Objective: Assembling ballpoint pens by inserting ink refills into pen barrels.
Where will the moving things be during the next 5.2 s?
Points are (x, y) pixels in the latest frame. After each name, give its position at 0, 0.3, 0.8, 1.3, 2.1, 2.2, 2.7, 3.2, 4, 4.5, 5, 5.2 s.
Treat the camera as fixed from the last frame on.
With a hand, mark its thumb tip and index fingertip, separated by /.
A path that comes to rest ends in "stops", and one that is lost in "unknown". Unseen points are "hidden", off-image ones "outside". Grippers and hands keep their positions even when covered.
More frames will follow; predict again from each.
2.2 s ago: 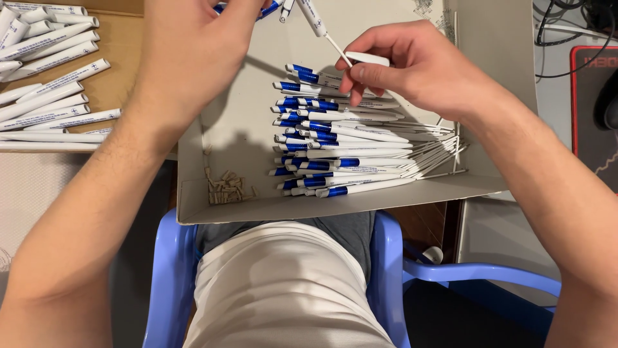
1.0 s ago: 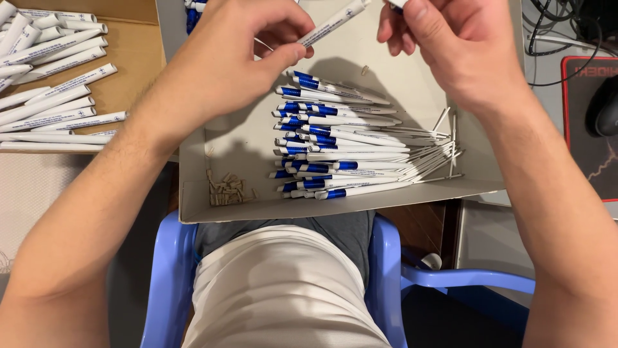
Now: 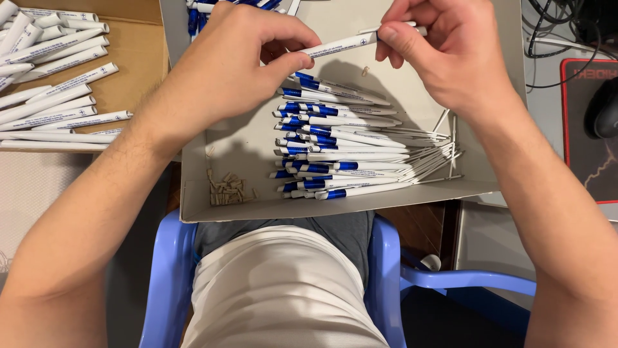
white printed pen barrel: (330, 48) (329, 37) (331, 48) (334, 55) (337, 66) (337, 68) (336, 68) (335, 63) (334, 65) (341, 52) (390, 117) hidden
blue pen top with white clip: (398, 31) (398, 18) (396, 13) (398, 24) (389, 48) (390, 52) (388, 51) (384, 45) (386, 48) (406, 8) (346, 63) hidden
left hand: (308, 56)/(319, 59) (303, 45)/(319, 51) (309, 63)/(323, 68) (311, 74)/(321, 74) (312, 82)/(321, 85) (313, 84)/(320, 86) (311, 83)/(319, 83) (308, 79)/(316, 84) (307, 81)/(316, 88) (321, 77)/(328, 76) (249, 26)/(253, 16) (237, 37)/(245, 20)
right hand: (382, 26)/(390, 27) (381, 35)/(378, 12) (390, 16)/(390, 15) (387, 25)/(385, 28) (383, 34)/(393, 58) (386, 21)/(400, 79) (385, 24)/(417, 86) (391, 32)/(373, 34) (384, 18)/(410, 92) (389, 29)/(381, 17) (350, 97)/(321, 51) (316, 150)/(277, 130)

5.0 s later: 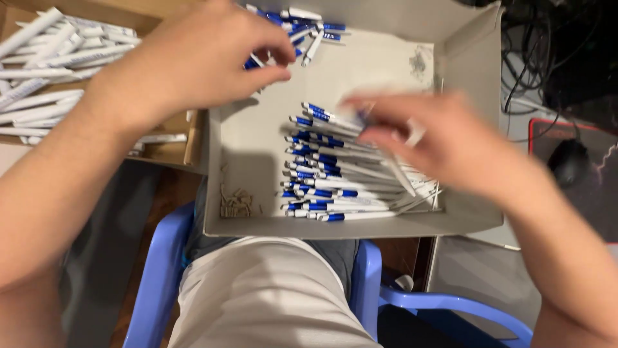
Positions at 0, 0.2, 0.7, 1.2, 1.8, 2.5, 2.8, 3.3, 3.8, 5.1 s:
thin white ink refill: hidden hidden hidden hidden hidden (485, 106) (481, 67) (383, 81) (378, 84) (494, 26)
left hand: (285, 73)/(288, 63) (268, 75)/(275, 60) (282, 77)/(266, 79) (329, 86)/(324, 90) (363, 107)/(361, 117) (365, 96)/(369, 105) (382, 74)/(388, 73) (339, 79)/(340, 81) (282, 47)/(280, 43) (394, 65)/(408, 75)
right hand: (365, 145)/(345, 105) (327, 182)/(296, 162) (415, 103)/(405, 87) (428, 152)/(419, 151) (446, 157)/(438, 161) (511, 117)/(505, 119) (493, 90)/(482, 87) (391, 102)/(389, 99) (386, 104)/(385, 104) (479, 54)/(474, 63)

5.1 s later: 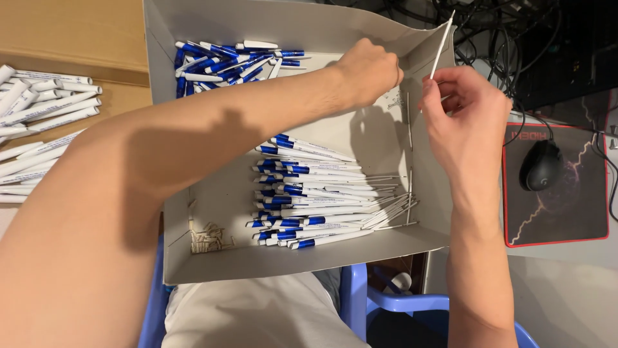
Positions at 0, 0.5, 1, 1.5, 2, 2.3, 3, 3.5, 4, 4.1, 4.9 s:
thin white ink refill: (439, 53) (441, 54) (439, 58) (362, 107) (349, 115) (348, 115) (345, 117) (337, 128) (329, 138) stops
small metal spring: hidden hidden hidden (312, 83) (304, 96) (304, 98) (302, 101) (311, 122) (311, 136) (312, 136) (316, 135)
left hand: (361, 81)/(376, 90) (377, 88)/(385, 95) (357, 85)/(362, 84) (297, 78)/(298, 76) (291, 92)/(288, 92) (292, 96)/(289, 95) (288, 99)/(287, 100) (306, 126)/(310, 119) (304, 133)/(300, 137) (302, 133)/(300, 140) (311, 135)/(307, 139)
right hand: (429, 81)/(426, 89) (431, 83)/(426, 91) (433, 90)/(427, 97) (378, 116)/(375, 117) (366, 122)/(362, 121) (365, 123)/(359, 123) (362, 125)/(356, 123) (350, 133)/(348, 130) (342, 140)/(335, 142) (344, 138)/(335, 142) (347, 133)/(340, 137)

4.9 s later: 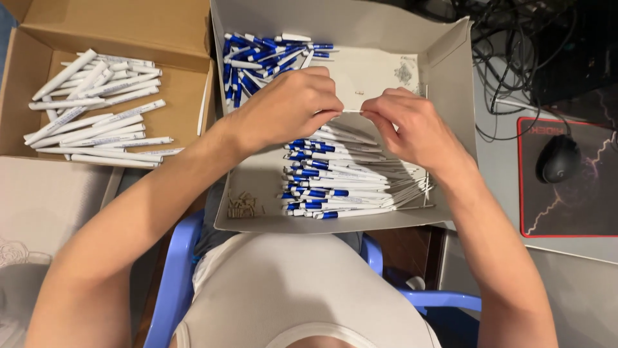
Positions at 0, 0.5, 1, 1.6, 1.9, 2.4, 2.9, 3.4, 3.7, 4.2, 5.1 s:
small metal spring: (344, 111) (323, 113) (322, 106) (329, 103) (330, 106) hidden hidden hidden hidden hidden hidden
white printed pen barrel: hidden hidden (138, 108) (219, 67) (291, 103) (308, 114) (316, 118) (293, 65) (287, 57) (271, 54) (295, 57)
left hand: (339, 111)/(335, 115) (317, 111)/(321, 68) (145, 102)/(142, 96) (225, 71)/(230, 57) (294, 105)/(302, 97) (311, 114)/(317, 110) (323, 124)/(324, 112) (297, 74)/(307, 61) (280, 67)/(297, 38) (273, 60)/(281, 54) (307, 63)/(291, 74)
right hand: (371, 111)/(365, 114) (367, 122)/(363, 120) (369, 120)/(365, 115) (376, 114)/(373, 113) (377, 115)/(376, 115) (368, 122)/(364, 120) (348, 121)/(339, 79) (369, 100)/(367, 89) (364, 91)/(368, 92) (330, 80)/(317, 80) (341, 88)/(342, 81)

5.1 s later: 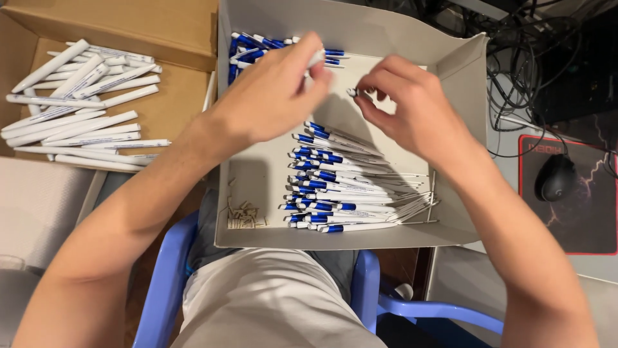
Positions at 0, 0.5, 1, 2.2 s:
white printed pen barrel: (313, 63) (314, 70) (305, 63) (308, 77)
blue pen top with white clip: (355, 93) (366, 101) (362, 88) (360, 100)
left hand: (325, 71)/(308, 81) (345, 91)/(321, 86) (342, 81)/(307, 76) (339, 98)/(309, 92)
right hand: (357, 98)/(359, 91) (388, 104)/(374, 97) (378, 113)/(383, 93) (375, 105)/(387, 101)

